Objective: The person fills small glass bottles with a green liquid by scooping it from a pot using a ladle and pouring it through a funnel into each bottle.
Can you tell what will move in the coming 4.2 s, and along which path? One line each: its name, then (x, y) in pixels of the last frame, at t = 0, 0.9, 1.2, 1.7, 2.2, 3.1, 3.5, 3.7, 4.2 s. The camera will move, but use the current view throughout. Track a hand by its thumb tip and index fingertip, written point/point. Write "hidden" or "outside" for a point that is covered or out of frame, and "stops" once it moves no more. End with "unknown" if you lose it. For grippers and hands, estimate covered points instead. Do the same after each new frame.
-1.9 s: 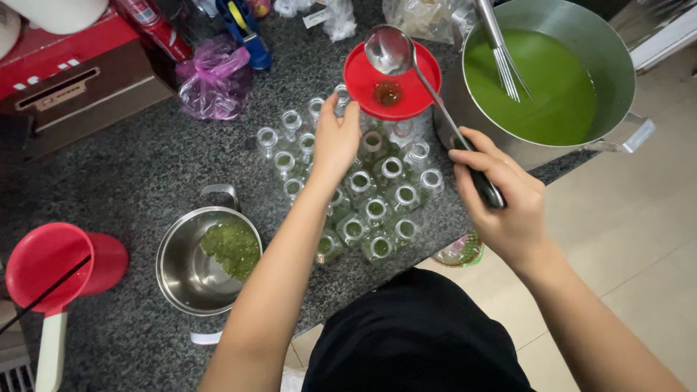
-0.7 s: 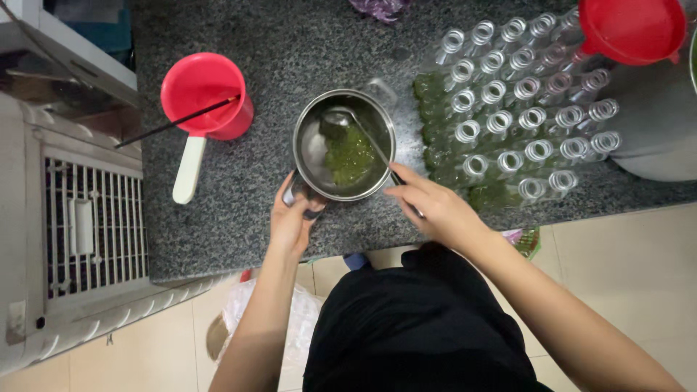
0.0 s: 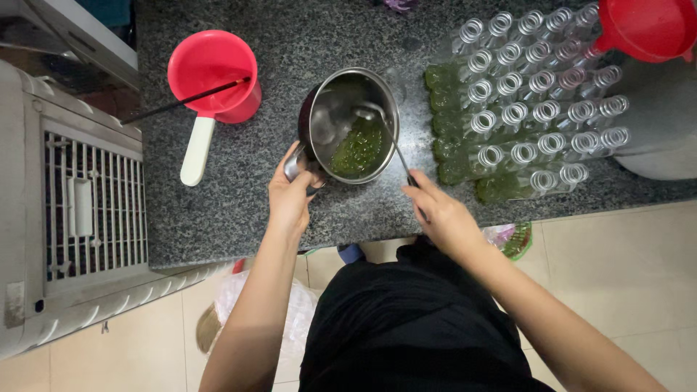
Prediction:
steel ladle with black handle: (395, 147) (405, 163) (421, 149) (441, 142) (462, 138) outside outside outside outside
red plastic funnel: (647, 24) (647, 24) (647, 24) (647, 24) (647, 24) (647, 24) (647, 24) (661, 23) outside
left hand: (313, 178)/(300, 144) (319, 184)/(300, 156) (337, 187)/(325, 170) (346, 144)/(304, 129) (340, 126)/(299, 113) (444, 69)/(406, 43) (602, 31)/(574, 24) (619, 22)/(593, 28) outside
right hand: (414, 205)/(406, 188) (446, 182)/(435, 175) (475, 162)/(461, 163) (499, 148)/(481, 155) (525, 140)/(509, 152) outside outside outside outside

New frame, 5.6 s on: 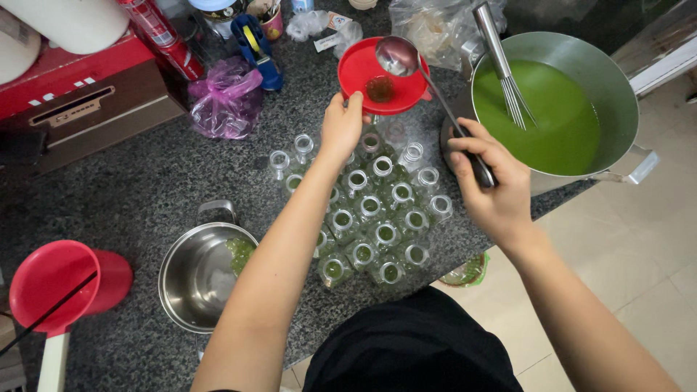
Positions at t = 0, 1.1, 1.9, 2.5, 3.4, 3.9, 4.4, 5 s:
steel ladle with black handle: (439, 98) (428, 108) (422, 121) (457, 110) (407, 147) (404, 149) (339, 194) (246, 272)
red plastic funnel: (382, 76) (380, 77) (383, 77) (371, 77) (328, 105) (333, 107) stops
small two-handled steel pot: (211, 278) (211, 278) (211, 278) (211, 278) (211, 278) (211, 278) (211, 278) (237, 257)
left hand: (357, 92)/(359, 97) (358, 92)/(359, 99) (359, 95)/(363, 100) (338, 98)/(347, 109) (295, 128)/(307, 132) (310, 125)/(320, 129) (228, 210)/(220, 193) (236, 328)/(222, 313)
right hand: (453, 155)/(455, 142) (442, 171)/(445, 159) (434, 177)/(429, 165) (562, 142)/(533, 151) (498, 171)/(474, 186) (478, 176)/(455, 185) (407, 216)/(399, 220) (288, 313)/(276, 307)

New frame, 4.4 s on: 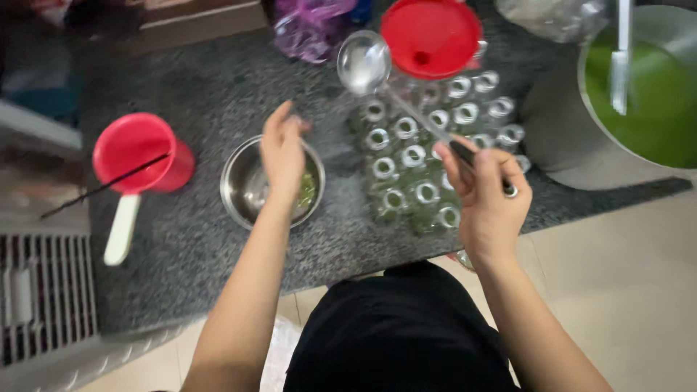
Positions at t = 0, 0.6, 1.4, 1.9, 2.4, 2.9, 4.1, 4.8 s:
steel ladle with black handle: (419, 118) (302, 179) (314, 200) (446, 87) (478, 74) (476, 77) (471, 96) (517, 110)
small two-handled steel pot: (272, 183) (278, 178) (275, 168) (283, 122) (294, 120) (296, 126) (283, 162) (283, 162)
left hand: (293, 122)/(287, 105) (270, 238)/(260, 223) (254, 221)/(244, 208) (267, 198)/(250, 173) (274, 195)/(258, 169) (275, 200)/(259, 174) (289, 213)/(274, 209) (398, 55)/(404, 67)
right hand: (485, 154)/(474, 158) (331, 228)/(322, 219) (342, 225)/(340, 216) (499, 124)/(499, 114) (488, 123)/(492, 112) (480, 124)/(485, 114) (517, 149)/(520, 139) (554, 175)/(556, 162)

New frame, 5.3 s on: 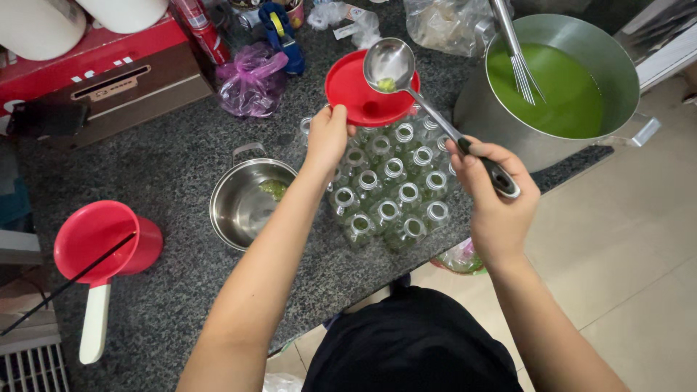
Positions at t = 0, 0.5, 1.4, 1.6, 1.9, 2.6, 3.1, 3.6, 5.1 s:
steel ladle with black handle: (433, 113) (401, 130) (300, 202) (288, 208) (283, 211) (303, 208) (416, 118) (427, 124) (290, 206)
small two-handled steel pot: (256, 205) (256, 205) (259, 204) (250, 209) (229, 202) (235, 191) (251, 175) (256, 177) (266, 180)
left hand: (339, 107)/(350, 121) (346, 119)/(351, 117) (269, 263)/(253, 250) (247, 274)/(233, 261) (234, 269)/(220, 255) (245, 261)/(226, 242) (260, 247)/(240, 226) (263, 250)/(242, 227) (267, 259)/(247, 237)
right hand: (470, 158)/(470, 148) (417, 201)/(409, 195) (330, 249)/(318, 241) (327, 257)/(313, 254) (321, 264)/(310, 259) (351, 218)/(345, 217) (441, 157)/(439, 155) (465, 151)/(467, 146) (400, 125)/(400, 117)

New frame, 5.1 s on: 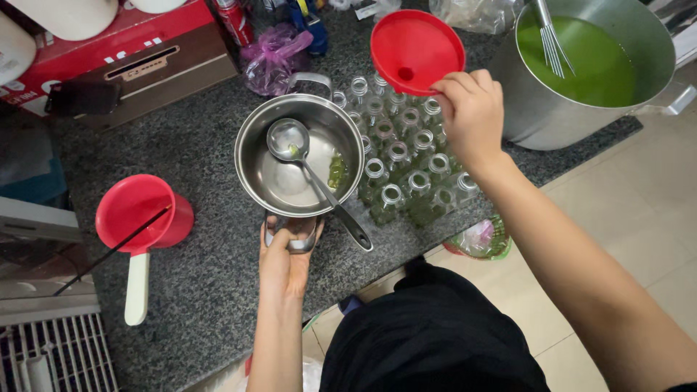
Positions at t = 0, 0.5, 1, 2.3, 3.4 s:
steel ladle with black handle: (319, 184) (329, 178) (326, 170) (352, 189) (428, 136)
red plastic funnel: (417, 52) (428, 88) (418, 94) stops
small two-handled steel pot: (298, 156) (308, 145) (308, 137) (287, 142) (319, 131)
left hand: (297, 236)/(277, 214) (301, 229)/(283, 204) (300, 223)/(282, 198) (279, 218)/(264, 200) (302, 211)/(285, 188)
right hand: (435, 97)/(435, 89) (447, 125)/(444, 115) (360, 244)/(356, 214) (408, 183)/(392, 179) (471, 190)/(467, 173)

